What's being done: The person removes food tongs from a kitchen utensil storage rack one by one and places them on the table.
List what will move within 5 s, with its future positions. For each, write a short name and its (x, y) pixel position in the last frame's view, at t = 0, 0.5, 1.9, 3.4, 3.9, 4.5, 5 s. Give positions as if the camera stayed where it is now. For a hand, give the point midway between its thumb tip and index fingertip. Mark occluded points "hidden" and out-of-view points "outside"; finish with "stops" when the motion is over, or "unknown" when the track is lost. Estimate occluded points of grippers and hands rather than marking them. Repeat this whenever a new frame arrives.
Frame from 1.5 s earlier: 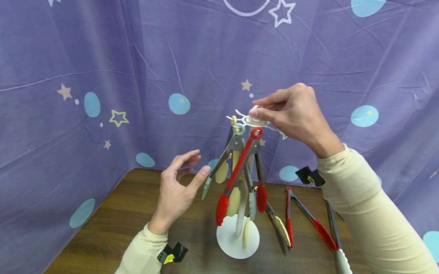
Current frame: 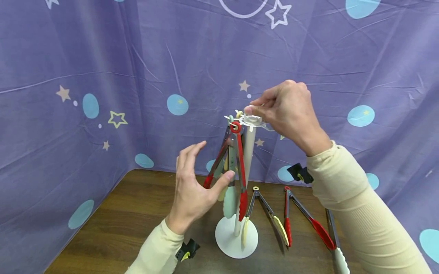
red-tipped steel tongs: (233, 164) (233, 164) (233, 164) (234, 159) (232, 159) (211, 156) (197, 160)
left hand: (214, 158) (218, 154) (225, 148) (228, 146) (224, 143) (203, 141) (189, 145)

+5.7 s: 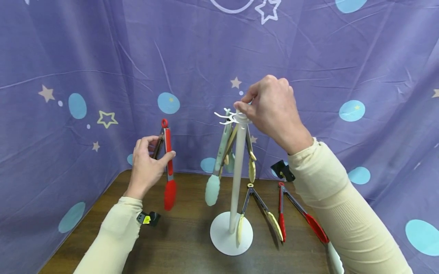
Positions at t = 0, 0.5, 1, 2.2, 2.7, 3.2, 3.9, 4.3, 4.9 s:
red-tipped steel tongs: (168, 161) (154, 166) (142, 176) (122, 200) (117, 208) (116, 213) (114, 216) stops
left hand: (161, 146) (148, 151) (135, 159) (118, 180) (114, 188) (113, 193) (114, 203) (116, 205) (119, 207)

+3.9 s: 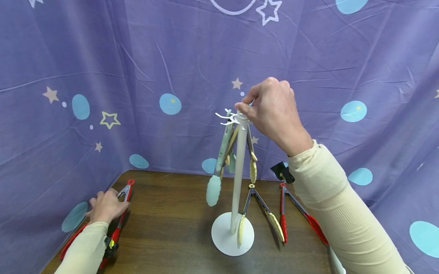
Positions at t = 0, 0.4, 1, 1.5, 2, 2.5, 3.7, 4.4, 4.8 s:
red-tipped steel tongs: (117, 216) (115, 218) (115, 219) (116, 219) (117, 219) (118, 219) (79, 233) stops
left hand: (116, 203) (119, 205) (121, 207) (122, 208) (123, 210) (122, 210) (125, 197) (136, 175) (141, 169)

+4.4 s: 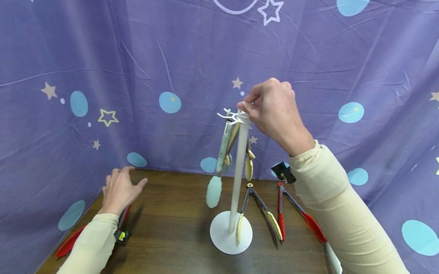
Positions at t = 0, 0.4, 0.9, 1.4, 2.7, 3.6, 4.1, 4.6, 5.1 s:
left hand: (135, 174) (140, 168) (147, 164) (154, 161) (175, 156) (180, 156) stops

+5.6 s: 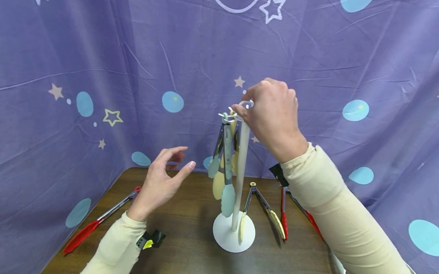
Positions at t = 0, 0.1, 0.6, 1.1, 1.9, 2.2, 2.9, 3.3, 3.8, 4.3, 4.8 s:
mint green tongs: (226, 162) (226, 162) (226, 162) (226, 162) (226, 162) (226, 162) (226, 162) (231, 162) (229, 161) (226, 159) (215, 159)
left hand: (186, 157) (187, 157) (191, 154) (192, 152) (204, 151) (210, 150) (222, 150) (227, 154) (227, 153) (223, 151) (213, 150)

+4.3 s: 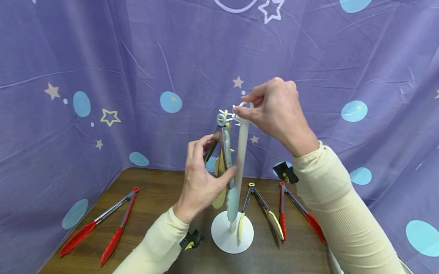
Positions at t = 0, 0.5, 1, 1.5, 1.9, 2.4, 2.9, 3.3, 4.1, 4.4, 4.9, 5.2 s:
mint green tongs: (224, 161) (213, 160) (192, 162) (181, 164) (177, 170) (171, 181) (164, 191) (163, 194) (163, 197) (162, 198) (162, 200) (161, 202)
left hand: (222, 152) (211, 151) (189, 153) (175, 156) (172, 161) (167, 170) (162, 178) (161, 179) (162, 182) (161, 184) (162, 186) (161, 188)

